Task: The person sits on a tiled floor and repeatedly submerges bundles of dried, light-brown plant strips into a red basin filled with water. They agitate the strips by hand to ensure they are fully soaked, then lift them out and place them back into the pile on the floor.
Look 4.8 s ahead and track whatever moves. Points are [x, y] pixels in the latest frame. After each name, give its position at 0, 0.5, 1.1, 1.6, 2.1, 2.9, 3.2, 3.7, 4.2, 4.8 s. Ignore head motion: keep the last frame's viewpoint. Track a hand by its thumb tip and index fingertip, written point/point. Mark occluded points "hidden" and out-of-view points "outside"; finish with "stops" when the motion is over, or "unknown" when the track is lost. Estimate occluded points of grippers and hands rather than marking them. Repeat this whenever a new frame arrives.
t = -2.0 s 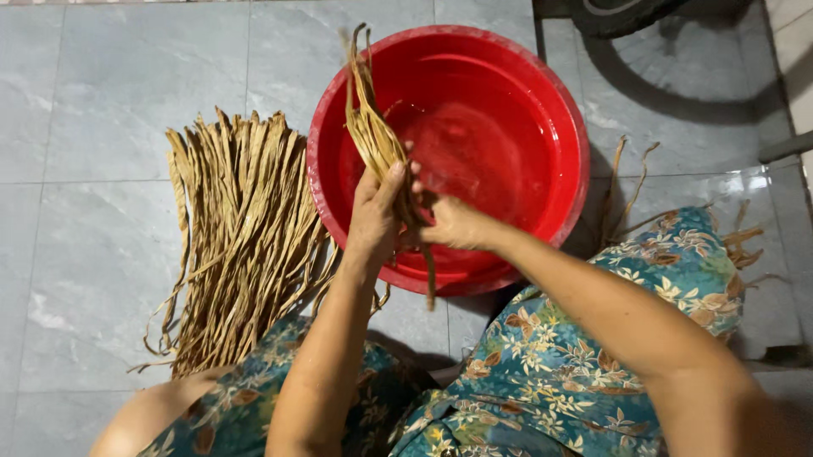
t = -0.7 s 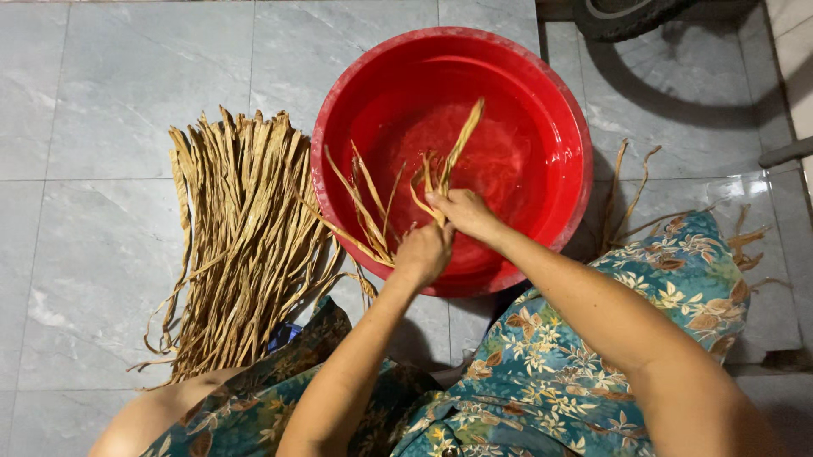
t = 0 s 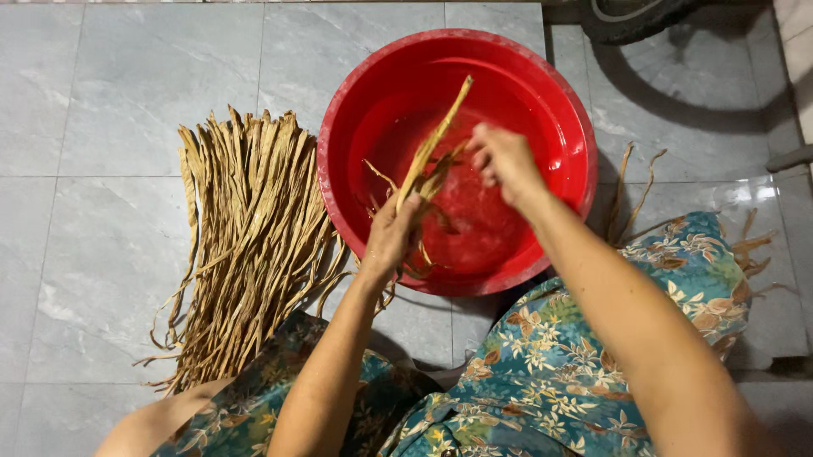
bundle of dried plant strips: [414, 180] [437, 200] [431, 196] [401, 183] [425, 197] [427, 163] [460, 157] [438, 146] [422, 175] [411, 189]
left hand: [417, 198]/[424, 207] [441, 208]/[437, 205] [439, 211]/[442, 214] [392, 193]/[405, 210] [426, 209]/[431, 220] [453, 191]/[446, 180] [477, 177]/[474, 171] [455, 159]/[453, 155] [436, 199]/[440, 193] [406, 197]/[417, 199]
right hand: [484, 127]/[471, 150] [442, 176]/[445, 189] [462, 163]/[461, 173] [495, 124]/[482, 135] [452, 158]/[454, 167] [462, 155]/[455, 164] [489, 121]/[485, 131] [478, 130]/[471, 149] [441, 176]/[445, 189] [497, 126]/[492, 142]

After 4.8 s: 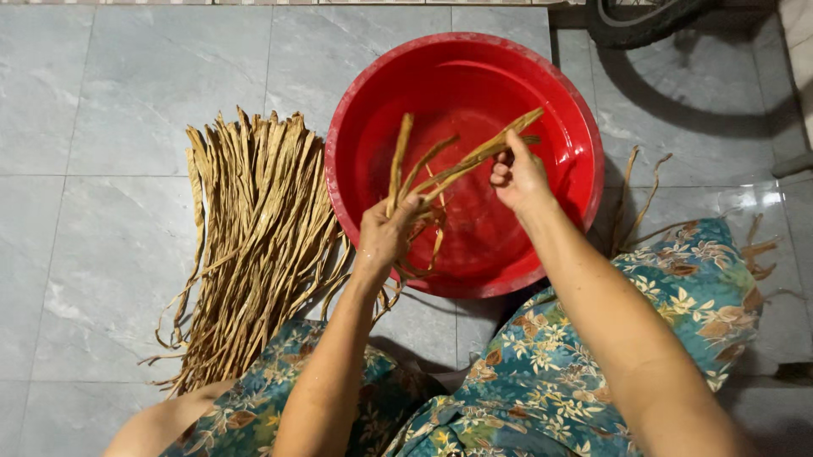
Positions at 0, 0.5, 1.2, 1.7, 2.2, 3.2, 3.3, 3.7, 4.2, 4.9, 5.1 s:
bundle of dried plant strips: [417, 190] [419, 199] [409, 199] [428, 198] [413, 192] [423, 162] [424, 150] [452, 133] [455, 180] [778, 266] outside
left hand: [412, 198]/[423, 201] [422, 203]/[432, 206] [426, 205]/[424, 214] [438, 217]/[441, 212] [426, 205]/[437, 197] [400, 199]/[389, 155] [391, 188]/[374, 146] [393, 195]/[385, 170] [395, 195]/[388, 174] [386, 187]/[383, 164] [382, 191]/[378, 167]
right hand: [503, 129]/[498, 145] [457, 169]/[455, 181] [432, 187]/[431, 211] [507, 151]/[505, 162] [437, 185]/[427, 204] [460, 173]/[459, 172] [467, 167]/[471, 160] [467, 200]/[454, 210] [510, 198]/[507, 207] unknown

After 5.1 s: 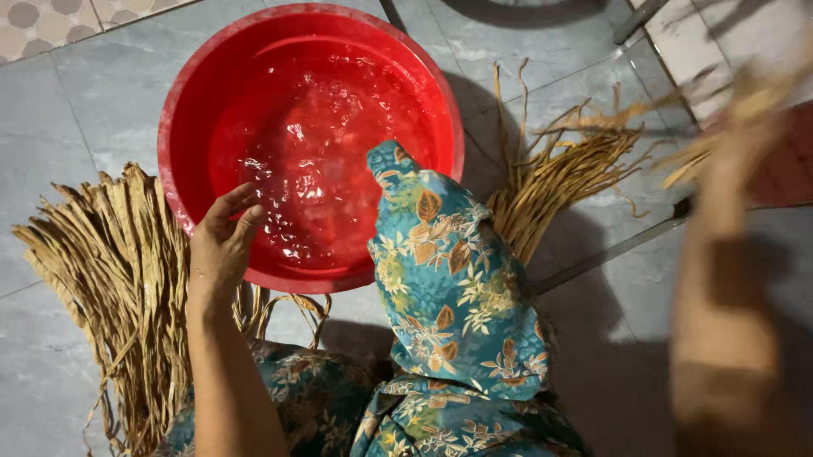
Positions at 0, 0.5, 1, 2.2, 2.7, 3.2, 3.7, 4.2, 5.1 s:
bundle of dried plant strips: [724, 108] [584, 162] hidden hidden hidden hidden hidden hidden hidden
bundle of dried plant strips: hidden hidden hidden [191, 307] [72, 292] [154, 232] [208, 146] [335, 133] [308, 152]
left hand: [260, 209]/[248, 186] [209, 226]/[201, 209] [216, 291]/[209, 290] [229, 295]/[223, 299] [92, 295]/[89, 294] [188, 261]/[185, 232] [158, 285]/[150, 262] [82, 267]/[13, 241] [286, 251]/[272, 229]
right hand: [689, 102]/[697, 93] [542, 245]/[544, 244] [461, 29]/[448, 17] [367, 150]/[349, 129] [344, 164]/[322, 141] [287, 238]/[201, 154] [326, 91]/[317, 80] [381, 131]/[402, 106] [373, 188]/[371, 189]

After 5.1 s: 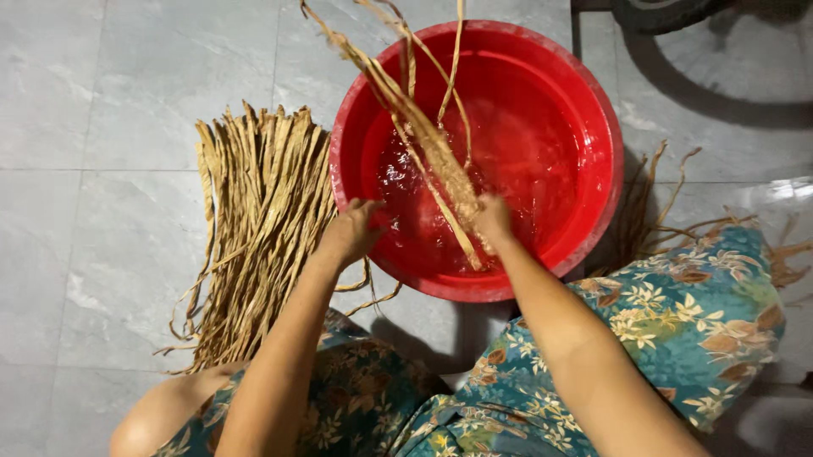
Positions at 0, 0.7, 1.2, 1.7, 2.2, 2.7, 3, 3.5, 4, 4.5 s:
bundle of dried plant strips: [434, 150] [428, 172] [456, 206] [428, 170] [430, 193] [432, 187] [440, 204] [429, 191] [428, 181] [440, 171]
left hand: [382, 230]/[379, 206] [422, 185]/[428, 195] [420, 260]/[420, 270] [389, 235]/[389, 260] [273, 250]/[288, 265] [408, 244]/[411, 264] [351, 256]/[353, 281] [400, 240]/[402, 255] [347, 212]/[358, 200] [389, 226]/[395, 225]
right hand: [475, 207]/[474, 206] [427, 178]/[424, 181] [530, 124]/[516, 132] [408, 186]/[403, 199] [579, 139]/[556, 144] [414, 205]/[414, 212] [532, 152]/[521, 162] [409, 211]/[405, 218] [455, 207]/[452, 209] [451, 208]/[452, 203]

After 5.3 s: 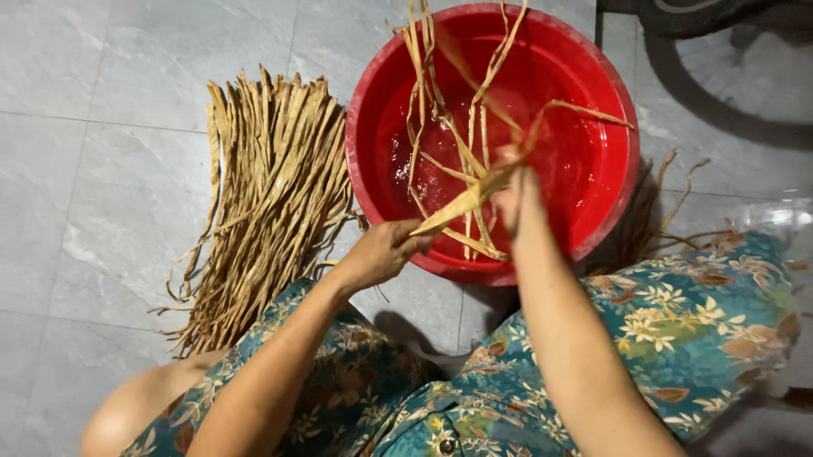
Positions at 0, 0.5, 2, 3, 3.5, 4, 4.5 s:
bundle of dried plant strips: [470, 188] [448, 165] [432, 147] [405, 164] [430, 169] [372, 120] [415, 123]
left hand: [425, 239]/[433, 235] [389, 220]/[391, 232] [408, 206]/[409, 206] [332, 208]/[348, 211] [386, 224]/[394, 233] [295, 162]/[311, 172] [396, 187]/[391, 199]
right hand: [505, 152]/[497, 154] [440, 181]/[436, 179] [437, 176]/[428, 169] [576, 149]/[550, 151] [435, 174]/[433, 186] [527, 163]/[529, 160] [455, 195]/[459, 190]

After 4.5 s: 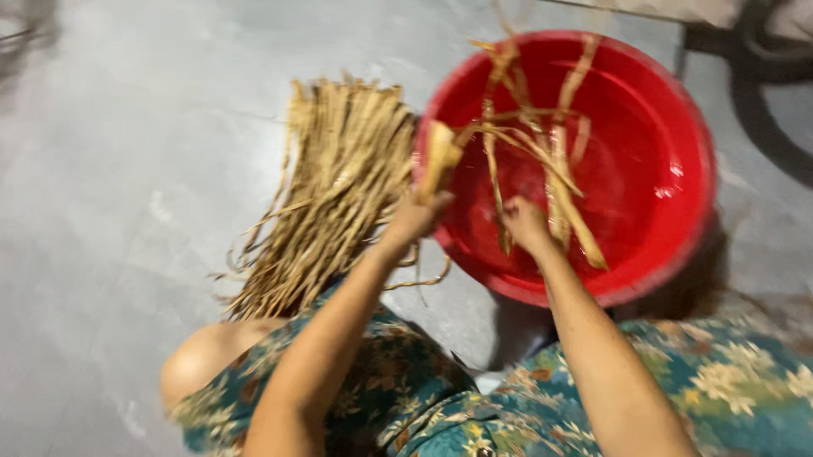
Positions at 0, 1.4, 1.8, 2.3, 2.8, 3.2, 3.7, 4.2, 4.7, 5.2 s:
bundle of dried plant strips: [476, 137] [511, 174] [482, 167] [415, 136] [437, 139] [468, 142] [477, 145] [521, 189] [482, 155] [402, 90]
left hand: [450, 195]/[443, 205] [476, 222]/[472, 221] [423, 200]/[426, 200] [328, 161]/[339, 167] [418, 174]/[410, 187] [444, 207]/[447, 212] [453, 212]/[453, 198] [471, 246]/[475, 235] [424, 216]/[427, 212] [331, 130]/[336, 134]
right hand: [503, 213]/[507, 208] [590, 158]/[583, 166] [568, 164]/[533, 168] [686, 135]/[664, 147] [550, 230]/[562, 228] [496, 233]/[497, 234] [471, 197]/[469, 196] [547, 183]/[534, 188] [513, 170]/[495, 180] [728, 92]/[703, 105]

